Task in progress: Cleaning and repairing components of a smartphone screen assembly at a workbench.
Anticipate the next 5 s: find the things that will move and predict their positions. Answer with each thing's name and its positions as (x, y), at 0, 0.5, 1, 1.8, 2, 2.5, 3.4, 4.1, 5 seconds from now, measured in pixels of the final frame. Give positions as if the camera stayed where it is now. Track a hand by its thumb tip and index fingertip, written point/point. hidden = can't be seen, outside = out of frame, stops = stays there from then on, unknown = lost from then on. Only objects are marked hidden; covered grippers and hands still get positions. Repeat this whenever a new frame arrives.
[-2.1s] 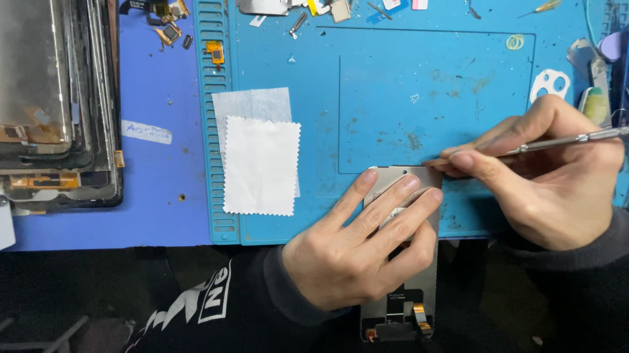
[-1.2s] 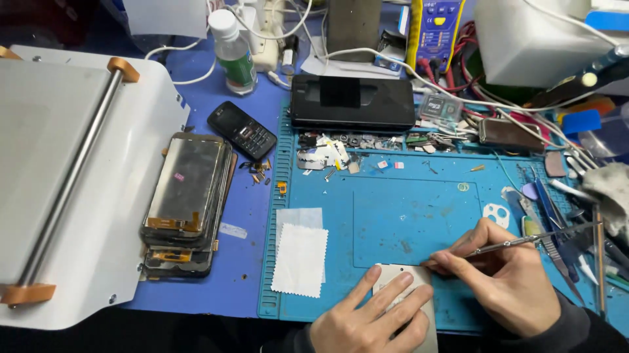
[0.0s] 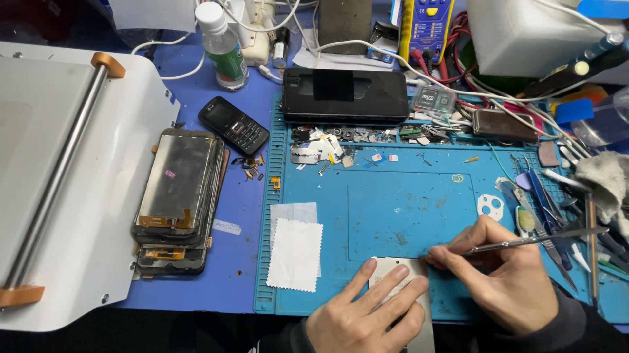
metal scraper tool: (513, 243) (512, 246) (499, 243) (488, 249) (486, 249) (476, 247) (478, 245) (469, 245) (473, 241)
left hand: (408, 322)/(409, 311) (407, 324)/(410, 309) (408, 319)/(413, 307) (403, 310)/(401, 304) (407, 310)/(404, 303) (406, 314)/(403, 305) (408, 317)/(404, 308) stops
right hand: (440, 259)/(456, 255) (439, 261)/(451, 260) (431, 258)/(447, 257) (450, 252)/(470, 249) (448, 252)/(466, 247) (440, 251)/(455, 247) (443, 253)/(457, 247) (437, 253)/(447, 250) (440, 254)/(453, 249)

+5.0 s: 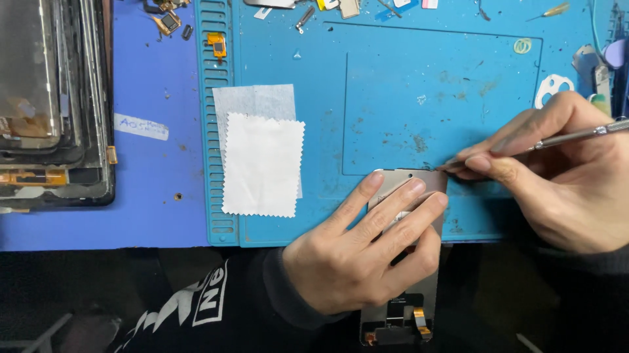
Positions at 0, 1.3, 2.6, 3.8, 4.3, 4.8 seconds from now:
smartphone screen assembly: (403, 258) (402, 258) (417, 254) (397, 265) (390, 254) (392, 256)
metal scraper tool: (555, 141) (548, 141) (583, 118) (538, 148) (511, 141) (516, 142)
left hand: (422, 246)/(419, 231) (425, 246)/(422, 230) (430, 253)/(430, 244) (413, 252)/(416, 237) (417, 248)/(410, 233) (420, 244)/(411, 233)
right hand: (485, 154)/(513, 150) (474, 152)/(503, 148) (469, 154)/(489, 146) (464, 159)/(495, 159) (446, 149)/(475, 146) (445, 148)/(475, 145)

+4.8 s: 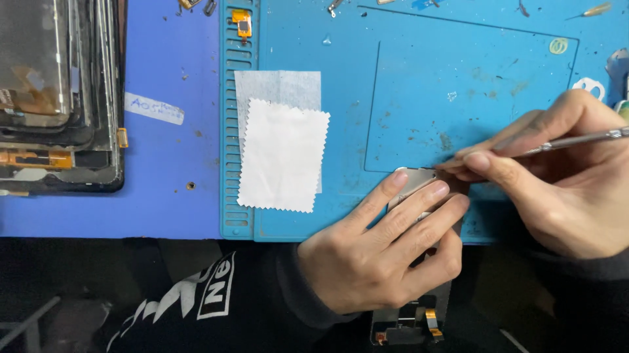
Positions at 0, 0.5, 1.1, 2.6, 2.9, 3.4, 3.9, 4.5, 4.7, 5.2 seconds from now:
smartphone screen assembly: (419, 258) (420, 262) (421, 261) (420, 261) (417, 260) (419, 261) (418, 262) (418, 263) (418, 266) (428, 279)
metal scraper tool: (560, 143) (561, 143) (562, 140) (573, 147) (554, 145) (556, 146) (557, 143) (549, 146) (554, 150) outside
left hand: (451, 246)/(440, 235) (448, 249)/(439, 238) (446, 246)/(439, 237) (444, 248)/(440, 237) (450, 250)/(439, 239) (447, 248)/(439, 237) (446, 246)/(436, 241) (444, 250)/(437, 240) (445, 251)/(435, 240) (450, 264)/(444, 258)
right hand: (479, 147)/(514, 145) (480, 150)/(513, 150) (477, 147)/(513, 146) (501, 147)/(538, 145) (482, 148)/(514, 145) (472, 150)/(505, 154) (475, 151)/(503, 150) (466, 153)/(497, 157) (472, 154)/(504, 159) (601, 160)/(604, 170)

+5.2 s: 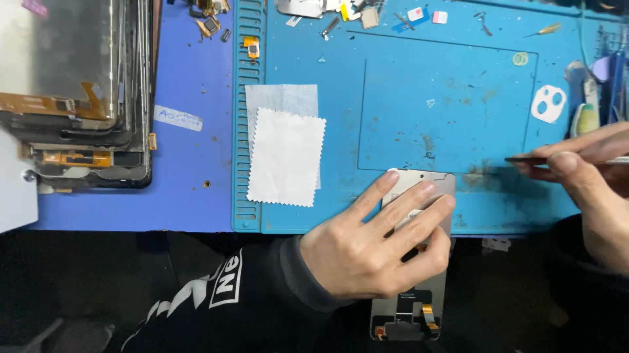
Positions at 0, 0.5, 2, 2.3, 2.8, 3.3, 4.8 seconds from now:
smartphone screen assembly: (413, 255) (443, 288) (451, 293) (452, 291) (446, 317) (415, 327) outside
metal scraper tool: (595, 161) (506, 141) (573, 139) (558, 118) (530, 142) stops
crumpled grey rag: hidden outside outside outside outside outside (463, 97)
left hand: (431, 240)/(425, 235) (443, 260)/(449, 251) (454, 260)/(484, 247) (449, 248)/(483, 243) (455, 273)/(476, 265) (424, 303)/(437, 298) (424, 328)/(444, 326)
right hand: (557, 150)/(561, 158) (552, 165)/(514, 198) outside outside outside (601, 180)/(584, 142) (523, 151)/(500, 122)

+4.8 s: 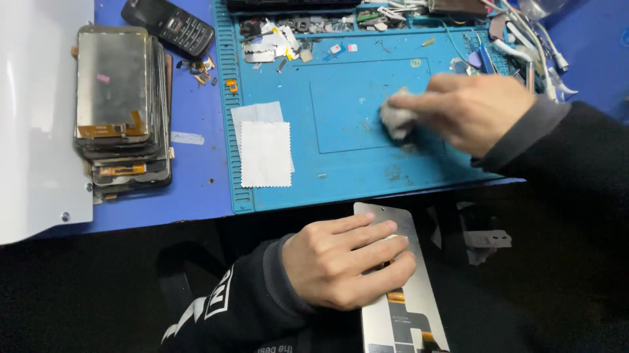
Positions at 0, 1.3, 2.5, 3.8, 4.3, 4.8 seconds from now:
smartphone screen assembly: (397, 284) (402, 227) (404, 223) (392, 212) stops
metal scraper tool: (485, 145) (485, 145) (509, 168) (492, 160) (493, 163) (499, 169)
crumpled grey rag: (401, 116) (581, 84) stops
left hand: (396, 265)/(405, 256) (402, 215)/(408, 217) (413, 225)/(427, 209) (402, 213)/(402, 204) (400, 211)/(400, 200) (395, 211)/(399, 202)

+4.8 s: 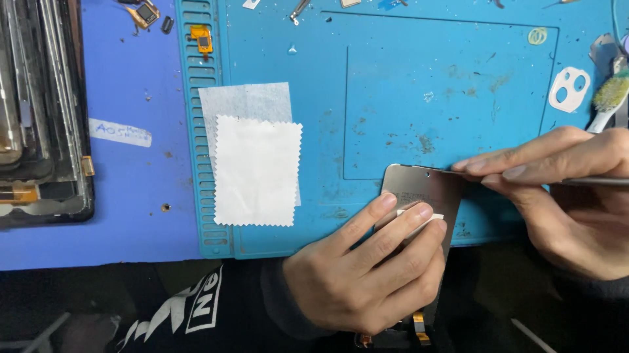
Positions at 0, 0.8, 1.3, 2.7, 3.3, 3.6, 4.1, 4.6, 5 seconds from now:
smartphone screen assembly: (410, 255) (407, 255) (409, 255) (434, 312) (492, 210) (458, 206) (449, 223) (458, 235) (448, 222)
metal scraper tool: (570, 180) (565, 175) (554, 173) outside outside outside outside outside outside
left hand: (420, 260)/(430, 246) (425, 260)/(430, 245) (425, 262)/(432, 245) (456, 343)/(508, 352) (445, 332)/outside (481, 288)/(564, 263) (494, 266)/(522, 201) (489, 263)/(532, 225) (442, 263)/(423, 232)
right hand: (502, 172)/(520, 164) (504, 170)/(523, 156) (485, 169)/(501, 159) (622, 172)/(579, 181) (586, 169)/(575, 134) (543, 232)/(555, 191) (616, 230)/(581, 209) (577, 229)/(576, 210) (565, 204)/(570, 191)

